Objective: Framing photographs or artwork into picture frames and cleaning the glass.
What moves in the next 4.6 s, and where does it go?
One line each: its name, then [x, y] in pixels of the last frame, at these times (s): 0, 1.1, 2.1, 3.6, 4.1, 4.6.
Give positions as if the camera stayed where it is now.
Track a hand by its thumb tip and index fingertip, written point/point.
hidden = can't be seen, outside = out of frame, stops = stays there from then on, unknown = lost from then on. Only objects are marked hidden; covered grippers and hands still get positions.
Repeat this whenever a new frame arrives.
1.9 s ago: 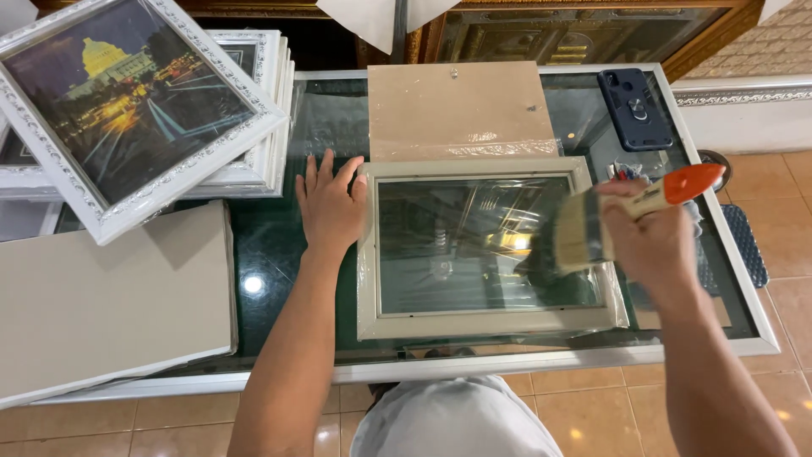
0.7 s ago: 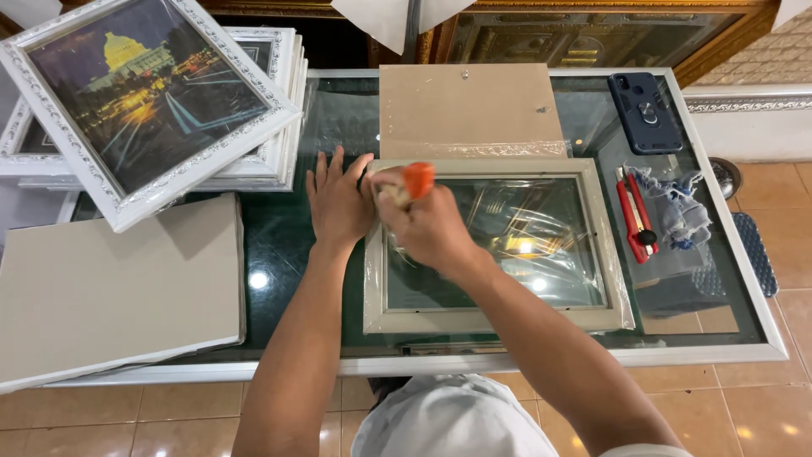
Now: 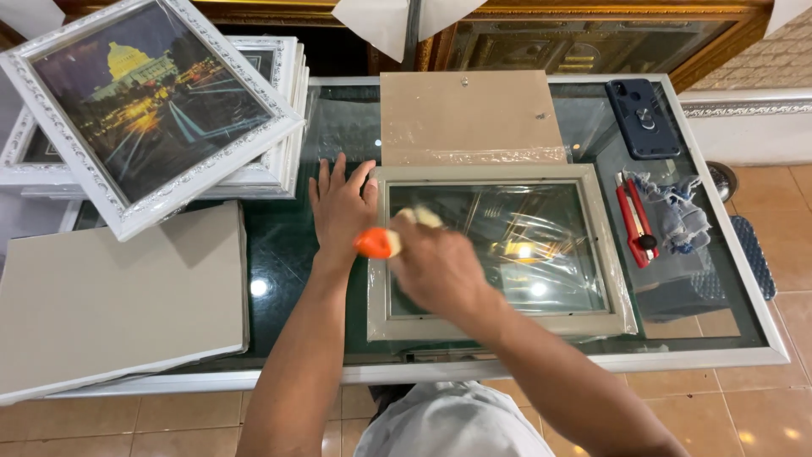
paintbrush with orange-tipped handle: [400, 232] [414, 159] [626, 300] [706, 288] stops
tulip print sheet with grey back: [124, 298] [124, 298] [124, 298] [110, 289] [173, 312] [297, 357]
left hand: [372, 183]/[371, 162] [370, 184]/[369, 164] [367, 183]/[367, 163] [59, 304]/outside unknown
right hand: [396, 253]/[395, 226] [403, 152]/[405, 137] [623, 306]/[615, 280] [440, 357]/[434, 308] [442, 357]/[437, 308] [504, 381]/[495, 296]

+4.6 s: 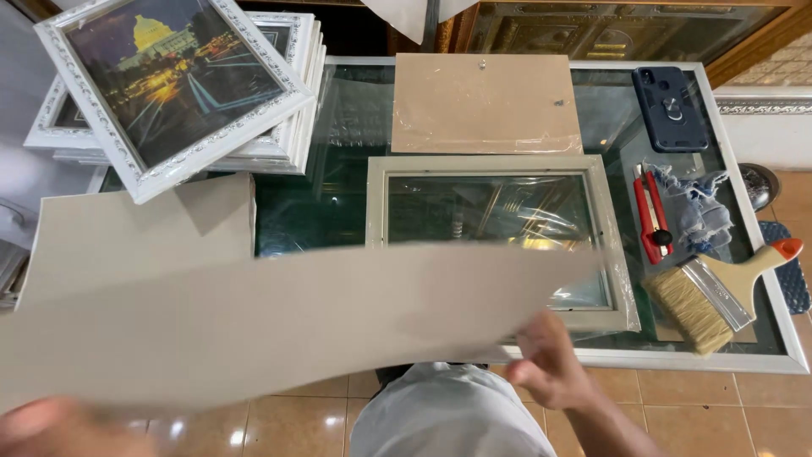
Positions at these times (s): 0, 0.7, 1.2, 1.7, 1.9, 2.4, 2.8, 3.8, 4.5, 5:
tulip print sheet with grey back: [298, 330] [504, 232] [492, 245] [494, 240] [495, 236] [492, 237] [493, 237] [492, 246] stops
clear plastic film: [486, 142] [486, 142] [486, 142] [486, 142] [486, 142] [486, 142] [486, 142] [504, 129] [487, 235] [492, 245]
right hand: [499, 370]/[497, 285] [611, 263]/[631, 231] [557, 291]/[578, 254] [475, 263]/[481, 210] [470, 246]/[475, 193] [509, 233]/[533, 184] [508, 233]/[530, 183] [546, 135]/[559, 77] [571, 253]/[576, 250] [510, 353]/[503, 285]

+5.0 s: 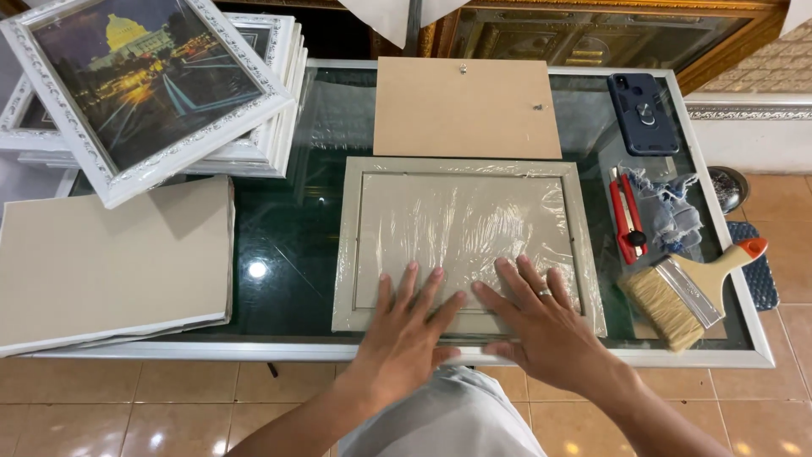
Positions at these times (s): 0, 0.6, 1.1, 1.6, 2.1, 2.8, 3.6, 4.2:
brown backing board with hangers: [466, 109] [466, 109] [466, 109] [463, 114] [459, 115] [505, 93] [467, 247] [459, 250]
left hand: [457, 357]/[459, 292] [469, 341]/[475, 291] [486, 339]/[486, 295] [486, 339]/[486, 296] [484, 341]/[485, 296] [483, 344]/[483, 299] [487, 349]/[480, 317] [403, 309]/[360, 259]
right hand: [484, 350]/[477, 283] [491, 341]/[486, 299] [543, 181]/[541, 177] [543, 108]/[549, 109] [531, 113]/[547, 108] [633, 112]/[638, 127] [507, 326]/[489, 281] [497, 330]/[528, 276]

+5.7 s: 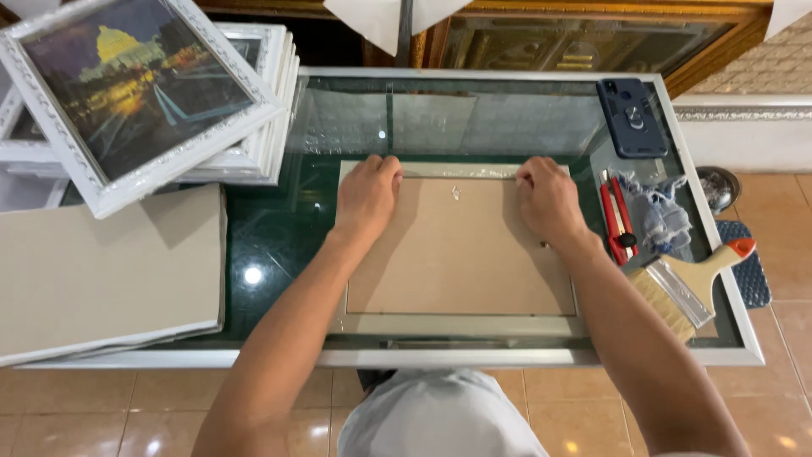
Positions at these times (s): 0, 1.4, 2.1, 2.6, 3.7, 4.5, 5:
left hand: [397, 181]/[394, 179] [370, 299]/[372, 287] [365, 314]/[373, 319] [375, 179]/[384, 169] [351, 245]/[336, 249] [360, 294]/[360, 286] [374, 310]/[371, 315]
right hand: [529, 180]/[528, 176] [554, 297]/[552, 290] [534, 309]/[538, 312] [519, 187]/[522, 181] [566, 236]/[571, 239] [542, 299]/[549, 296] [533, 316]/[542, 315]

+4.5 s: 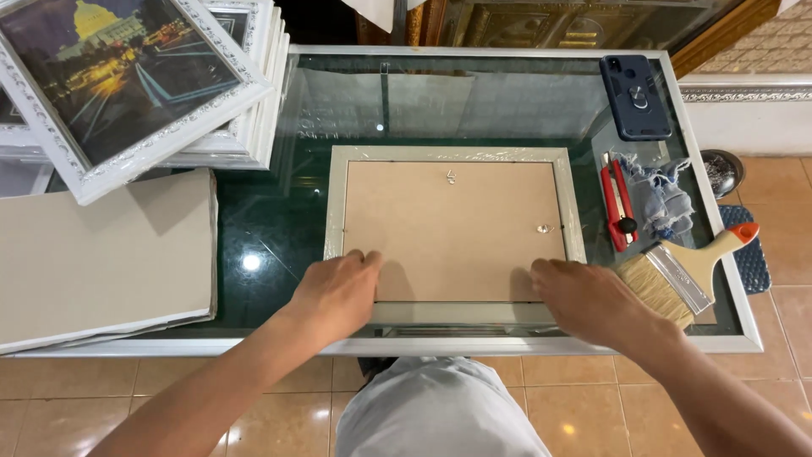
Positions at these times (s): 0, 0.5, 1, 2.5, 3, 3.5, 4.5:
white picture frame (tulip print): [453, 234] [442, 227] [442, 231] [579, 239] [553, 336] [542, 376] [523, 237]
tulip print sheet with grey back: hidden hidden hidden [577, 242] [552, 334] [541, 374] [517, 237]
left hand: [356, 278]/[356, 270] [370, 294]/[367, 299] [366, 245]/[317, 222] [434, 186]/[416, 139] [443, 183]/[418, 141] [447, 178]/[423, 139] [441, 180]/[417, 139]
right hand: [541, 284]/[548, 282] [531, 302]/[540, 300] [544, 245]/[587, 210] [661, 380]/[656, 331] unknown

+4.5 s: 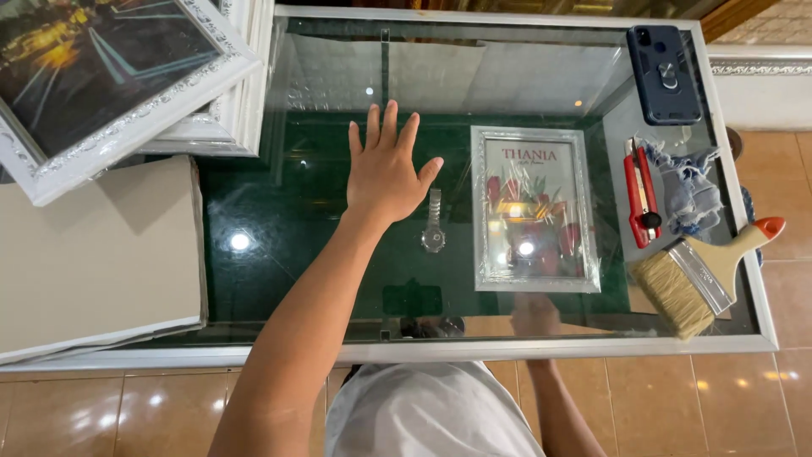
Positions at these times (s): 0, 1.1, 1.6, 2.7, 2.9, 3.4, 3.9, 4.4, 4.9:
white frame with Capitol night picture: [89, 57] [89, 57] [42, 29] [228, 190] [280, 210] [395, 180] [543, 67] [478, 227] [461, 223]
left hand: [437, 159]/[410, 112] [130, 108]/[72, 77] [34, 138]/[41, 140] [190, 303]/[191, 280] [207, 261]/[210, 233] [311, 237]/[307, 175] [311, 156]/[300, 75] [337, 231]/[346, 191] [331, 225]/[325, 214]
right hand: [505, 280]/[503, 278] [456, 390]/[450, 359] [439, 209]/[445, 164] [337, 144]/[329, 155] [388, 170]/[368, 167] [488, 209]/[465, 178] [634, 230]/[636, 209] [536, 281]/[500, 244] [477, 321]/[494, 252]

